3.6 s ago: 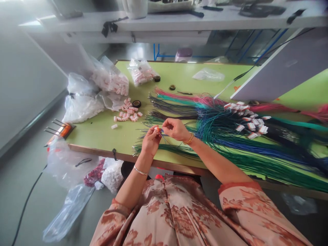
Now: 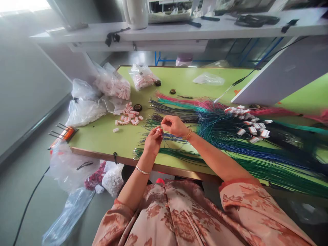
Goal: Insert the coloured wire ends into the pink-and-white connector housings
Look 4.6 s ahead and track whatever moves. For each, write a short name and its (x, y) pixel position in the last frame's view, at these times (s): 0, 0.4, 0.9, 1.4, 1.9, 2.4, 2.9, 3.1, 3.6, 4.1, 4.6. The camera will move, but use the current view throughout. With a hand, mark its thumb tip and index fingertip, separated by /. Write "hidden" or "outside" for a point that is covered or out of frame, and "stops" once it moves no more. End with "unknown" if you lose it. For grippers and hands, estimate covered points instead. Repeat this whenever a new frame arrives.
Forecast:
pink-and-white connector housing: (158, 130) (161, 130) (162, 130) (162, 130) (163, 130) (161, 122) stops
thin grey wire: (161, 126) (165, 130) (166, 131) (166, 131) (166, 130) hidden hidden hidden hidden hidden hidden
thin grey wire: hidden hidden hidden hidden hidden hidden (169, 104) (167, 102) (151, 104) (165, 123) (165, 125)
left hand: (161, 130)/(159, 128) (162, 130)/(160, 127) (164, 130)/(161, 128) (165, 130)/(162, 129) (166, 129)/(163, 129) (163, 122)/(161, 121) stops
right hand: (162, 126)/(163, 127) (167, 133)/(168, 133) (168, 133)/(169, 133) (167, 134)/(168, 135) (167, 133)/(169, 134) (172, 107)/(171, 108) (171, 106)/(170, 107) (168, 105)/(167, 106) (150, 108)/(151, 108) (166, 125)/(167, 125) (168, 127)/(166, 127)

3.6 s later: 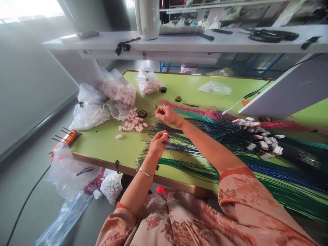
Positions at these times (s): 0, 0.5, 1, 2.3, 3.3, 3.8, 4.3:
pink-and-white connector housing: (166, 134) (165, 133) (166, 134) (165, 133) (166, 135) (168, 130) (174, 131)
thin grey wire: (157, 112) (171, 132) (171, 135) hidden hidden hidden hidden
thin teal wire: hidden hidden hidden hidden (168, 105) (176, 126) (179, 130)
left hand: (167, 134)/(166, 133) (167, 134)/(165, 131) (168, 133)/(166, 131) (168, 133)/(166, 131) (168, 133)/(166, 132) (171, 130)/(168, 128) (176, 131)/(173, 128)
right hand: (156, 116)/(157, 117) (172, 135)/(172, 135) (173, 137)/(172, 137) (174, 123)/(174, 124) (168, 107)/(167, 108) (176, 128)/(176, 130) (179, 132)/(180, 133)

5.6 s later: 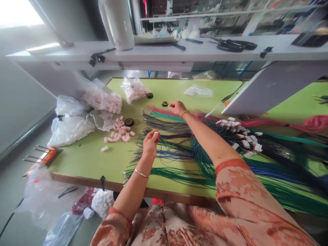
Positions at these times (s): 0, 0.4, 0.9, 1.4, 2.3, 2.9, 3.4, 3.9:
pink-and-white connector housing: (156, 134) (159, 134) (159, 135) (158, 135) (158, 133) (159, 135) (163, 131) (233, 123)
thin teal wire: (169, 141) (172, 130) (172, 130) hidden hidden hidden hidden hidden
thin pink wire: hidden (167, 107) (163, 105) (153, 112) (168, 130) (169, 130) hidden hidden
left hand: (159, 132)/(157, 131) (161, 133)/(159, 132) (161, 134)/(160, 133) (160, 134)/(158, 133) (160, 134)/(158, 131) (161, 135)/(159, 134) (155, 130)/(158, 128) (150, 132)/(156, 128)
right hand: (170, 108)/(169, 109) (168, 111)/(167, 111) (164, 107)/(163, 108) (152, 116)/(152, 117) (165, 134)/(164, 134) (162, 136)/(162, 137) (168, 137)/(166, 126) (229, 124)/(231, 117)

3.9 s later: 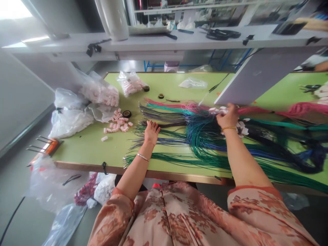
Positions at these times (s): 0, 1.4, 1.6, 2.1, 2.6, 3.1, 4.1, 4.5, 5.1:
pink-and-white connector housing: hidden hidden (106, 131) (113, 138) (130, 147) (133, 147) (135, 153) stops
thin green wire: hidden (150, 149) (143, 146) (134, 143) (137, 147) (141, 149) hidden hidden hidden
left hand: (147, 121)/(152, 118) (107, 139)/(107, 134) (107, 134)/(108, 129) (115, 139)/(114, 135) (131, 150)/(130, 143) (134, 150)/(134, 143) (137, 155)/(135, 149) stops
right hand: (220, 112)/(222, 105) (150, 151)/(150, 152) (145, 151)/(144, 151) (135, 147)/(135, 146) (136, 149)/(139, 151) (141, 151)/(144, 154) (144, 146)/(144, 149) (148, 143)/(148, 143) (147, 140)/(146, 140)

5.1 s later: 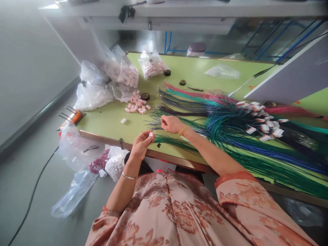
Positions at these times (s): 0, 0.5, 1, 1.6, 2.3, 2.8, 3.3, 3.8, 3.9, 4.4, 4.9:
pink-and-white connector housing: (151, 135) (151, 134) (155, 130) (159, 131) (158, 130) (155, 130) (155, 130) (155, 130) (154, 130) (155, 130) (155, 127)
thin blue wire: (162, 122) (148, 120) (161, 131) (163, 132) hidden hidden hidden hidden hidden hidden hidden
thin black wire: hidden hidden hidden hidden hidden hidden (164, 115) (173, 105) (172, 104) (155, 107) (162, 125)
left hand: (153, 136)/(152, 131) (153, 135)/(151, 130) (157, 132)/(155, 127) (161, 132)/(158, 129) (160, 130)/(158, 127) (157, 132)/(156, 128) (156, 131)/(155, 128) (156, 131)/(155, 128) (156, 131)/(155, 129) (156, 131)/(155, 128) (156, 129)/(154, 125)
right hand: (163, 124)/(162, 124) (147, 122)/(148, 123) (163, 134)/(163, 134) (163, 135)/(164, 136) (165, 125)/(164, 127) (167, 116)/(167, 116) (165, 117)/(165, 117) (172, 107)/(173, 108) (171, 106)/(173, 107) (155, 109)/(155, 110) (162, 130)/(163, 129)

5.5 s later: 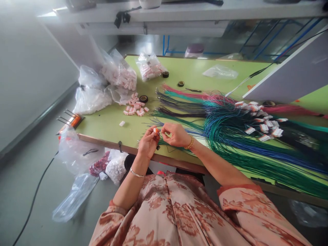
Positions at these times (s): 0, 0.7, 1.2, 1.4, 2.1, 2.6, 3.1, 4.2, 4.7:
pink-and-white connector housing: (156, 131) (158, 130) (160, 129) (160, 129) (161, 127) (163, 123) stops
thin dark wire: hidden hidden hidden (173, 109) (162, 106) (170, 124) (172, 126) hidden hidden
left hand: (156, 132)/(155, 127) (160, 130)/(157, 128) (163, 129)/(160, 127) (162, 129)/(160, 127) (162, 128)/(160, 125) (165, 125)/(163, 121) stops
right hand: (164, 135)/(163, 135) (163, 135)/(162, 136) (173, 111)/(173, 111) (173, 111)/(172, 112) (162, 108)/(163, 110) (170, 126)/(171, 127) (173, 128)/(174, 129) (175, 112)/(174, 114) (177, 106)/(175, 107)

